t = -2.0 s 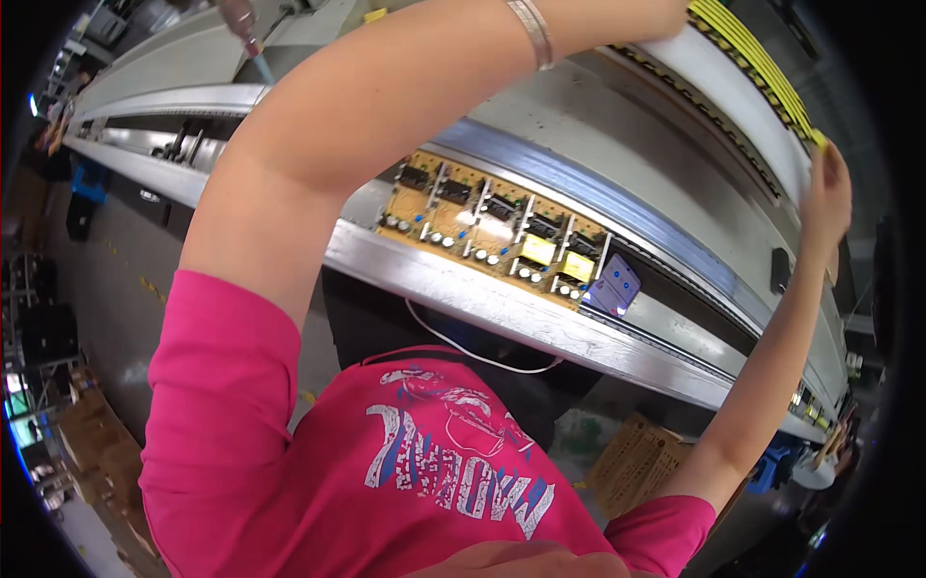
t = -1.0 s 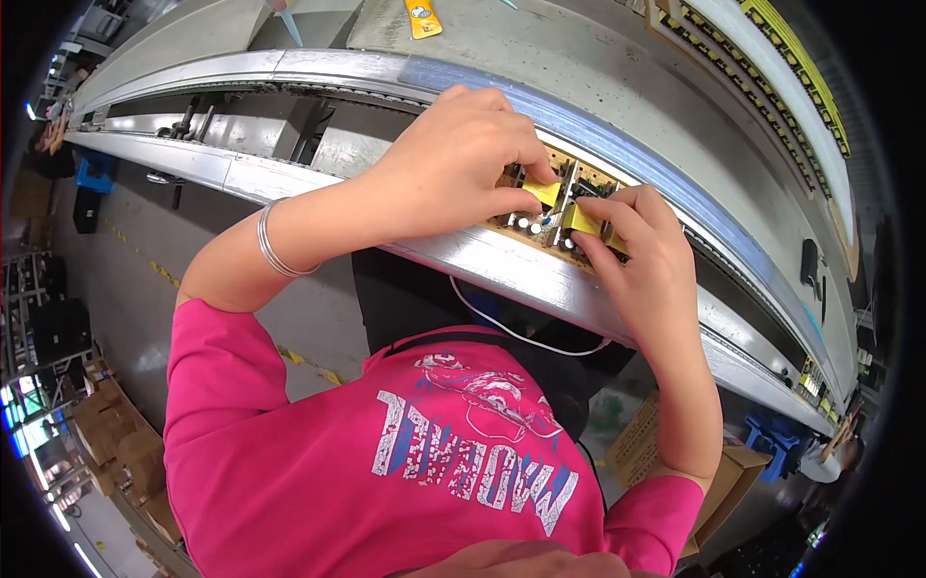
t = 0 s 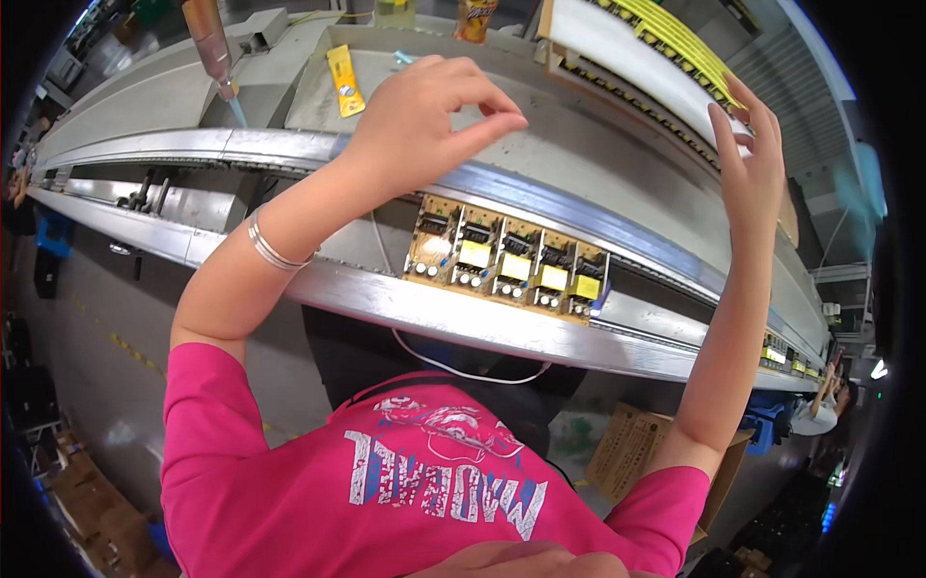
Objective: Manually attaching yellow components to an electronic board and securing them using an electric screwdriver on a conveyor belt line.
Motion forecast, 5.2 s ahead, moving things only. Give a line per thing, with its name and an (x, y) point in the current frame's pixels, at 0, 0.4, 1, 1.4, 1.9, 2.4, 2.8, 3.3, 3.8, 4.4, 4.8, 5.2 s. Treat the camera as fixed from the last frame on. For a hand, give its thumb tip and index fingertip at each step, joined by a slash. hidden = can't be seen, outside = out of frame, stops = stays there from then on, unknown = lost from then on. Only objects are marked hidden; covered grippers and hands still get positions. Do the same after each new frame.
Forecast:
circuit board panel: (509, 263) (509, 263) (509, 263) (509, 263) (509, 263) (509, 263) (560, 271) (358, 229) (343, 219) stops
yellow transformer: hidden (737, 110) (606, 146) (415, 265) (412, 263) (314, 209) stops
syringe-like dispenser tool with blue tip: (213, 51) (213, 51) hidden hidden hidden hidden (252, 111) (353, 129) (353, 133) (353, 138) (353, 142) (379, 185)
left hand: (510, 143)/(501, 141) (488, 131)/(480, 135) (466, 123)/(455, 126) (476, 131)/(463, 133) (475, 138)/(462, 139) (220, 63)/(135, 58) outside (292, 78)/(319, 58) (415, 67)/(409, 68) (423, 64)/(417, 76) (395, 58)/(395, 72) (395, 52)/(393, 64)
right hand: (712, 133)/(716, 108) (736, 119)/(743, 108) (642, 171)/(656, 137) (467, 274)/(465, 247) (467, 271)/(462, 245) (681, 243)/(677, 238) (653, 268)/(641, 305) (482, 215)/(497, 257) (445, 178)/(447, 223) (457, 166)/(460, 206) (474, 154)/(473, 185) (474, 152)/(479, 178)

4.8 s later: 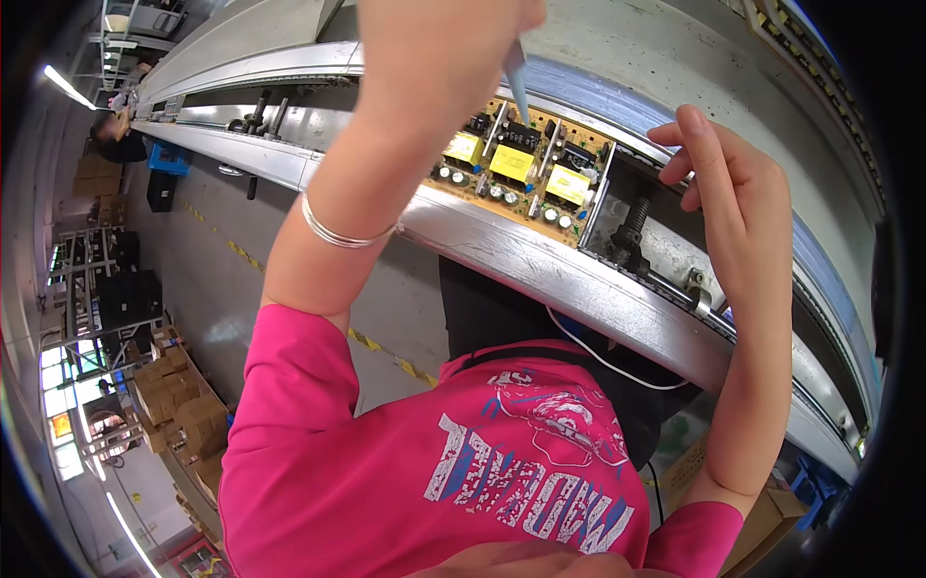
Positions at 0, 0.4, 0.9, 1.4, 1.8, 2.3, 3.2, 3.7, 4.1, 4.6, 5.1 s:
syringe-like dispenser tool with blue tip: (514, 61) (551, 130) (549, 130) (500, 94) (516, 110) (469, 34) (496, 93) (442, 60) (453, 83) (475, 84) hidden
right hand: (680, 115)/(662, 153) (682, 113)/(671, 146) (678, 111)/(669, 144) (683, 114)/(675, 144) (687, 113)/(672, 143) (713, 123)/(695, 149) (703, 109)/(688, 134) (719, 110)/(696, 134) (715, 107)/(692, 136) (720, 110)/(696, 135) (737, 174)/(703, 175)

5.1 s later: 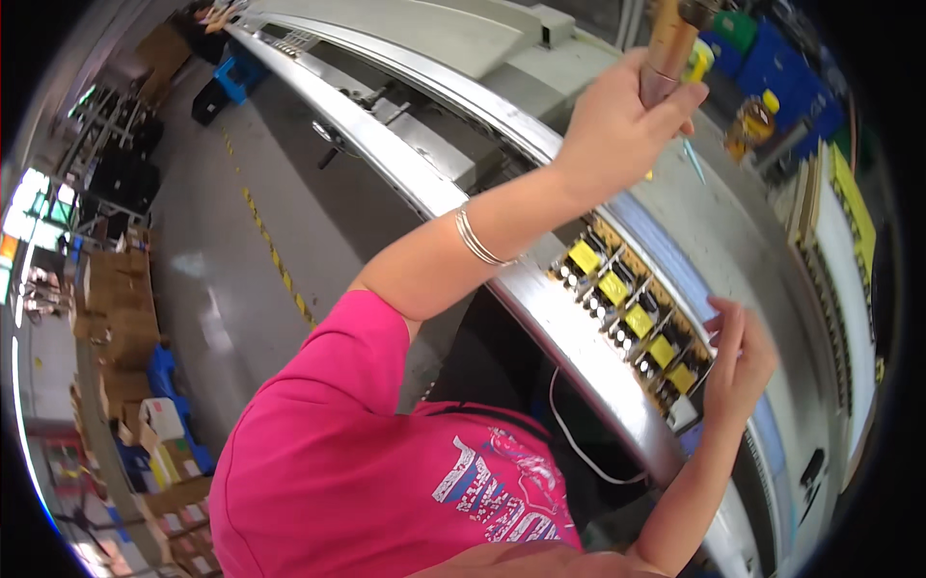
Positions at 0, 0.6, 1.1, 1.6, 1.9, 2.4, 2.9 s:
circuit board panel: (634, 318) (633, 340) (667, 418) (717, 514) (739, 532) (740, 565) (753, 539)
syringe-like dispenser tool with blue tip: (666, 58) (467, 47) stops
left hand: (691, 102)/(678, 85) (591, 145)/(503, 11) (667, 257)/(687, 151) (679, 291)/(710, 208) (683, 292)/(716, 221) outside outside
right hand: (729, 308)/(711, 307) (518, 321)/(531, 282) (574, 379)/(591, 361) (684, 490)/(686, 485) (723, 526)/(717, 521) (744, 534)/(738, 529) (739, 449)/(734, 441)

